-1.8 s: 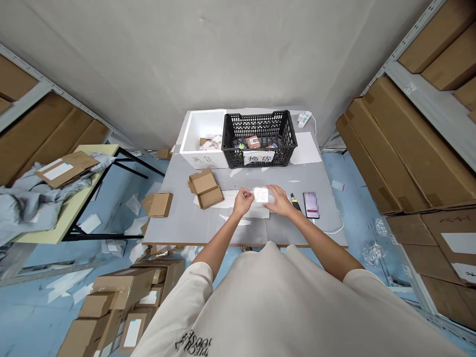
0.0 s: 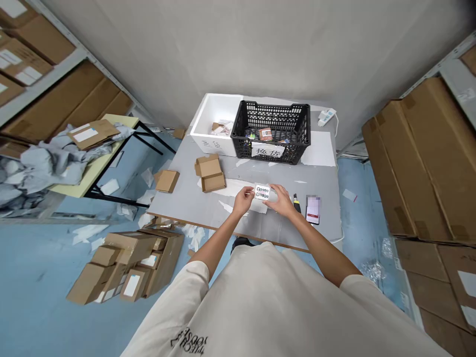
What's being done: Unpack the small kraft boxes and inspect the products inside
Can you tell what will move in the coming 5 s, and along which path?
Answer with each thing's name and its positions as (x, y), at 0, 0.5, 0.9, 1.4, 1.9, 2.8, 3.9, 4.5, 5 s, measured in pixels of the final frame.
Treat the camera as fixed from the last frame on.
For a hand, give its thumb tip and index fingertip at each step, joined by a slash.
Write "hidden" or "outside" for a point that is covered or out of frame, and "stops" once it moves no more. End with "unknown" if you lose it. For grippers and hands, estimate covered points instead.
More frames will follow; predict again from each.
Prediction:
small white case with black lettering: (262, 191) (240, 177) (226, 149) (226, 125) (226, 125) hidden hidden hidden hidden
white tissue wrapping sheet: (257, 206) (257, 206) (257, 206) (257, 206) (257, 206) (267, 203) (226, 183) (217, 182) (212, 179)
left hand: (254, 193)/(253, 190) (227, 177)/(226, 175) (207, 145)/(207, 144) (212, 153)/(213, 148) (236, 171)/(237, 168) (267, 198)/(270, 199) (213, 181)/(213, 180) (206, 187)/(209, 186) (209, 182)/(212, 176)
right hand: (265, 202)/(268, 186) (236, 181)/(240, 165) (214, 147)/(217, 143) (216, 151)/(218, 147) (246, 173)/(245, 172) (283, 212)/(284, 200) (222, 182)/(221, 182) (212, 182)/(213, 183) (222, 181)/(222, 179)

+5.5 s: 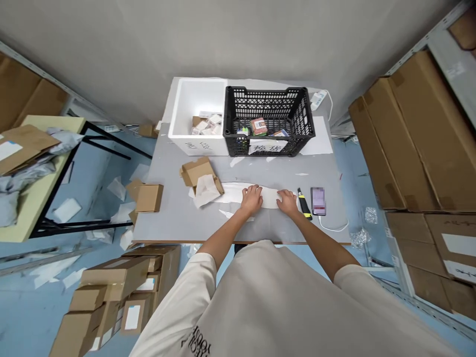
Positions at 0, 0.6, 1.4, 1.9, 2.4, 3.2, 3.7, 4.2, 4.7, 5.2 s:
white tissue wrapping sheet: (295, 201) (290, 201) (273, 191) (268, 194) (272, 194) (275, 192) (275, 191) (269, 193) stops
left hand: (260, 197)/(263, 190) (289, 209)/(290, 198) (270, 203)/(272, 199) (267, 213)/(267, 205) (269, 211)/(268, 206) (273, 208)/(271, 207) (272, 208)/(271, 207) (253, 208)/(253, 207) (263, 204)/(264, 200) (266, 200)/(263, 202)
right hand: (279, 200)/(277, 193) (297, 208)/(296, 197) (284, 203)/(279, 199) (272, 211)/(273, 204) (286, 205)/(282, 203) (282, 209)/(279, 198) (281, 210)/(278, 198) (278, 210)/(276, 198) (278, 206)/(274, 197) (278, 199)/(278, 205)

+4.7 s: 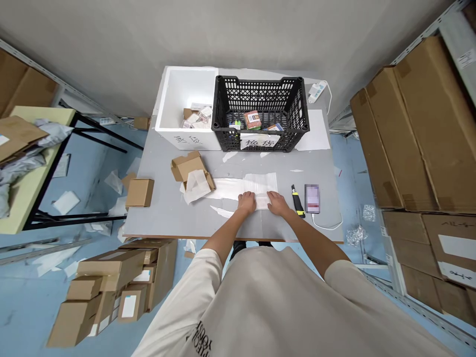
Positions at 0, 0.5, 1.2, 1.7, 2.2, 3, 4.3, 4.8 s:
small white case with red lettering: (262, 200) (264, 202) (262, 202) (264, 201) (264, 196) (261, 192) stops
white tissue wrapping sheet: (260, 189) (260, 190) (263, 204) stops
left hand: (254, 201)/(255, 197) (257, 197)/(255, 199) (251, 215)/(254, 196) (255, 208)/(255, 193) (260, 207)/(262, 186) (258, 207)/(261, 183) (258, 204)/(256, 182) (259, 210)/(257, 185)
right hand: (269, 203)/(266, 194) (269, 196)/(270, 203) (267, 212)/(266, 195) (268, 208)/(267, 193) (269, 206)/(267, 186) (262, 208)/(263, 182) (262, 201)/(262, 179) (261, 209)/(261, 187)

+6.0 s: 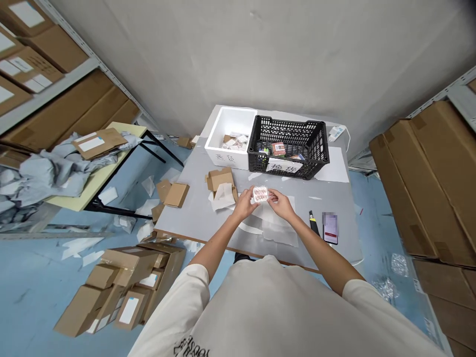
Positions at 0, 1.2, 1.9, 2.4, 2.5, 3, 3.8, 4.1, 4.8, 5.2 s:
small white case with red lettering: (260, 194) (241, 158) (242, 139) (242, 139) (242, 139) hidden hidden hidden hidden hidden
white tissue wrapping sheet: (278, 223) (278, 223) (278, 223) (278, 223) (278, 223) (279, 216) (274, 217) (251, 206) (226, 202) (226, 201)
left hand: (259, 204)/(255, 186) (224, 156)/(225, 147) (228, 167)/(229, 157) (256, 191)/(259, 182) (265, 201)/(267, 193) (274, 228)/(277, 215) (270, 214)/(271, 212) (245, 203)/(247, 200) (216, 203)/(219, 197) (221, 205)/(222, 198)
right hand: (268, 201)/(267, 191) (232, 155)/(235, 151) (237, 164)/(237, 160) (268, 190)/(266, 186) (276, 200)/(274, 196) (294, 230)/(291, 217) (286, 216)/(282, 209) (261, 205)/(254, 203) (224, 203)/(222, 198) (225, 200)/(224, 197)

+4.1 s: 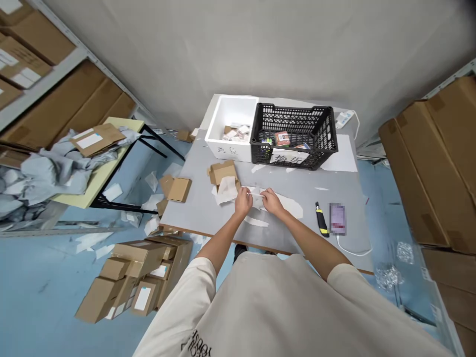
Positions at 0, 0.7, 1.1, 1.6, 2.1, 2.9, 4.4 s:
open kraft box with flaps: (224, 177) (224, 177) (223, 175) (223, 177) (214, 181) (131, 202) (129, 184)
white tissue wrapping sheet: (227, 189) (227, 189) (224, 186) (224, 189) (218, 194) (140, 213) (131, 207)
white tissue wrapping sheet: (255, 198) (226, 193) (226, 193) (226, 194) (221, 199) (149, 216) (134, 207)
left hand: (249, 195)/(251, 193) (219, 197)/(222, 190) (224, 198)/(225, 191) (223, 201)/(219, 193) (217, 210)/(212, 200) (142, 231)/(134, 222) (173, 207)/(170, 198)
right hand: (265, 198)/(259, 195) (227, 196)/(226, 191) (228, 194)/(227, 190) (229, 196)/(231, 190) (225, 205)/(226, 194) (151, 219)/(150, 210) (179, 189)/(179, 182)

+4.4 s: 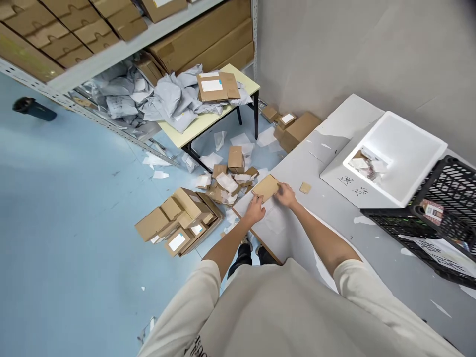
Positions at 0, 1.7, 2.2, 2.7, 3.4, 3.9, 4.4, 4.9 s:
closed small kraft box: (266, 187) (384, 302) (386, 307) (406, 328) (410, 322) (399, 308) (406, 317) (404, 314)
left hand: (263, 209)/(263, 196) (375, 323)/(389, 304) (373, 324)/(383, 302) (401, 340)/(403, 310) (399, 330)/(402, 311) (391, 325)/(387, 296) (402, 328)/(402, 297) (394, 321)/(396, 294)
right hand: (276, 194)/(278, 184) (393, 329)/(399, 319) (401, 345)/(402, 329) outside/(439, 351) (436, 355)/(441, 341) (417, 343)/(424, 328) (431, 350)/(443, 336) (431, 345)/(437, 331)

